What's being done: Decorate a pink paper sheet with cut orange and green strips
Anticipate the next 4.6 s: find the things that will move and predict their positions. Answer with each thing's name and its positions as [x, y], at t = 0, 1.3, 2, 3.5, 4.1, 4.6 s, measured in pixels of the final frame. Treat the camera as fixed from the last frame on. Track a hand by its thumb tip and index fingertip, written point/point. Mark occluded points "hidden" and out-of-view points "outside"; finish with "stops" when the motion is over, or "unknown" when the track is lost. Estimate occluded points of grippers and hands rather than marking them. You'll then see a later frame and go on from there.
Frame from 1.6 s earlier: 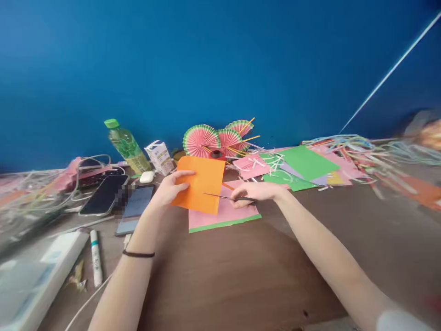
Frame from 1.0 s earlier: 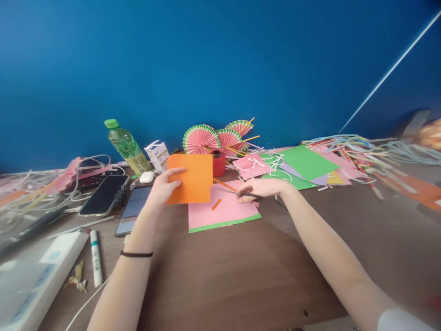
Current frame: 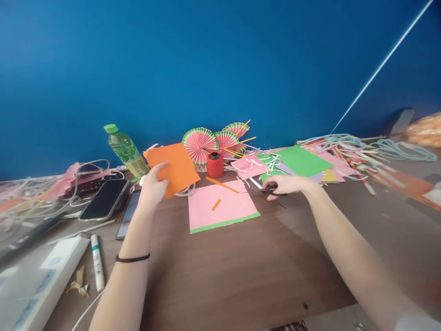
orange paper sheet: [172, 169] [176, 165] [176, 167] [219, 166] [277, 170] [277, 170]
long orange paper strip: [223, 185] [226, 193] [234, 196] [228, 204] [228, 204] [222, 195]
pink sheet with green edge: [222, 206] [222, 206] [222, 206] [222, 206] [222, 206] [218, 196]
left hand: [165, 183]/[168, 165] [174, 177]/[169, 160] [174, 179]/[170, 162] [207, 186]/[205, 163] [200, 209]/[200, 204] [198, 201]/[199, 201]
right hand: [268, 200]/[265, 191] [234, 204]/[224, 204] [211, 208]/[203, 201] [239, 171]/[236, 162] [246, 189]/[242, 185] [227, 195]/[226, 193]

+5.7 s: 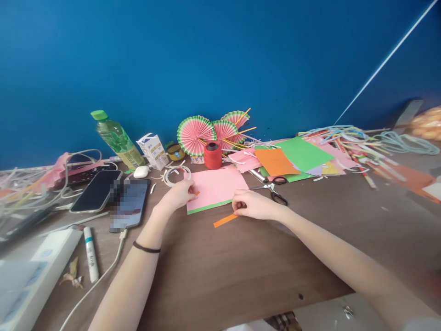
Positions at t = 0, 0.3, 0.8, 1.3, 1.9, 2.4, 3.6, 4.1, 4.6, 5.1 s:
long orange paper strip: [231, 217] [233, 216] [233, 216] [233, 216] [232, 219] [224, 212] stops
short orange paper strip: [196, 193] [196, 194] [195, 193] [194, 193] [210, 225] [203, 222] stops
left hand: [195, 196]/[195, 195] [195, 198]/[194, 193] [194, 196]/[196, 193] [194, 195]/[196, 194] [207, 227]/[209, 222] [205, 218]/[209, 215] [208, 217]/[202, 213] stops
right hand: [237, 211]/[237, 212] [224, 203]/[221, 199] [221, 205]/[216, 195] [221, 204]/[216, 195] [224, 221]/[214, 194] [222, 215]/[214, 195] stops

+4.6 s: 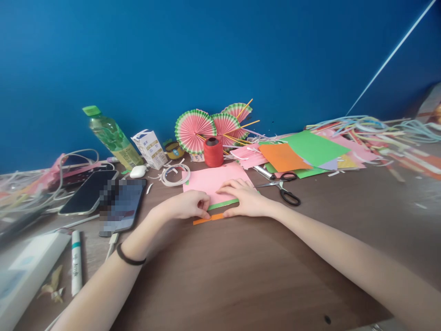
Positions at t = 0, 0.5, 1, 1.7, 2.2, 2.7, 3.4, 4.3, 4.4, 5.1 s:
long orange paper strip: [223, 215] [223, 214] [237, 211] stops
white tape roll: [177, 174] [177, 174] [178, 172] [184, 167] [220, 180] [221, 178] [213, 177] [211, 177] [211, 178] [217, 185]
left hand: [209, 218]/[201, 213] [209, 219]/[202, 213] [187, 189]/[190, 185] [185, 172]/[186, 168] [225, 194]/[227, 168] [228, 195]/[231, 187] [223, 189]/[224, 195] [221, 188]/[223, 194] [221, 188]/[223, 193] [220, 188]/[224, 185]
right hand: [223, 217]/[215, 194] [222, 213]/[215, 195] [226, 191]/[221, 193] [237, 174]/[230, 174] [233, 181]/[223, 161] [235, 183]/[229, 157] [232, 187]/[217, 176] [235, 188]/[219, 174] [234, 188]/[218, 177] [233, 176]/[234, 177]

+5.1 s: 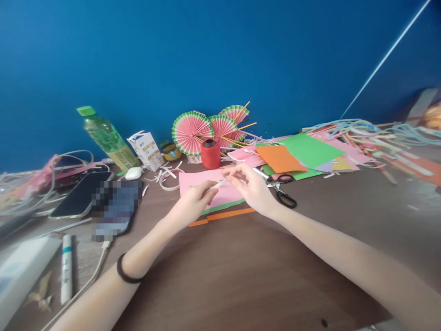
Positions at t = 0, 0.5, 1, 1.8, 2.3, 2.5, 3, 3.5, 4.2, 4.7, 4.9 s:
short orange paper strip: [198, 222] [198, 222] [198, 222] [198, 222] [198, 222] [198, 222] [202, 222] [202, 222] [207, 210] [214, 200] [215, 201]
white tape roll: [214, 187] [215, 184] [212, 186] [216, 193] [193, 182] [187, 179] stops
white tape piece: hidden hidden hidden [223, 183] [230, 180] [228, 179] [229, 179] [229, 179] [225, 179] [220, 199] [220, 198]
left hand: [217, 190]/[221, 187] [205, 184]/[211, 194] [202, 184]/[211, 189] [209, 182]/[218, 190] unknown
right hand: [229, 178]/[231, 179] [232, 172]/[239, 169] [228, 185]/[230, 169] [235, 183]/[234, 171] [240, 173]/[240, 166] [237, 173]/[238, 167] [238, 174]/[239, 168] [238, 175]/[239, 169] [237, 175]/[236, 168] [224, 198]/[222, 179] [224, 198]/[222, 180]

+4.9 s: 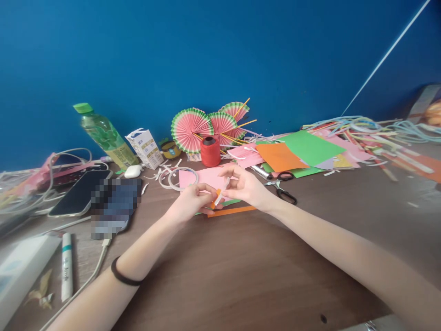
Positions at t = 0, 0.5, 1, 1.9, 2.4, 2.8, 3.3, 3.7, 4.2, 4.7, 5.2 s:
short orange paper strip: [215, 199] [217, 202] [217, 203] [218, 203] [218, 203] [219, 203] [221, 198] [223, 195] [214, 194] [204, 198] [203, 193]
white tape piece: [220, 196] [220, 197] [220, 198] [220, 199] [220, 199] [220, 200] [222, 195] [223, 193] [214, 193] [210, 192] [206, 191]
left hand: [219, 197]/[218, 197] [223, 197]/[221, 198] [223, 197]/[222, 197] [222, 198]/[224, 198] [221, 197]/[221, 199] [222, 198]/[222, 198] [226, 202]/[222, 198] [227, 203]/[224, 196] [217, 188]/[225, 196] [208, 193]/[203, 204] [201, 194]/[197, 203]
right hand: [224, 196]/[222, 178] [223, 196]/[220, 179] [223, 196]/[220, 178] [224, 196]/[219, 179] [224, 195]/[218, 180] [225, 195]/[215, 183] [226, 193]/[218, 179] [227, 185]/[223, 174] [225, 186]/[224, 176] [227, 183]/[222, 181] [216, 218]/[216, 215]

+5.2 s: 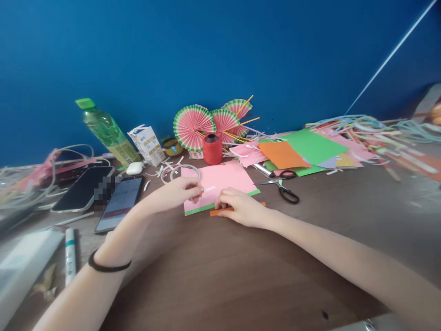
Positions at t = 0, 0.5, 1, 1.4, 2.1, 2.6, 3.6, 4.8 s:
long orange paper strip: [231, 210] [231, 204] [239, 206] [239, 207] [239, 208] [240, 208] [225, 194] [220, 216]
short orange paper strip: [206, 189] [206, 192] [212, 199] [216, 200] [218, 200] [218, 201] [214, 195] [201, 222]
white tape piece: [208, 188] [208, 191] hidden hidden hidden hidden hidden [203, 220]
left hand: [203, 191]/[199, 199] [201, 195]/[201, 199] [208, 200]/[211, 202] [218, 201]/[215, 204] [220, 201]/[217, 204] [221, 203]/[218, 205] [215, 199]/[213, 199] [217, 213]/[216, 219]
right hand: [218, 215]/[218, 212] [221, 209]/[221, 210] [221, 200]/[220, 200] [221, 200]/[221, 196] [222, 201]/[221, 197] [222, 201]/[222, 198] [227, 195]/[224, 196] [225, 209]/[224, 213]

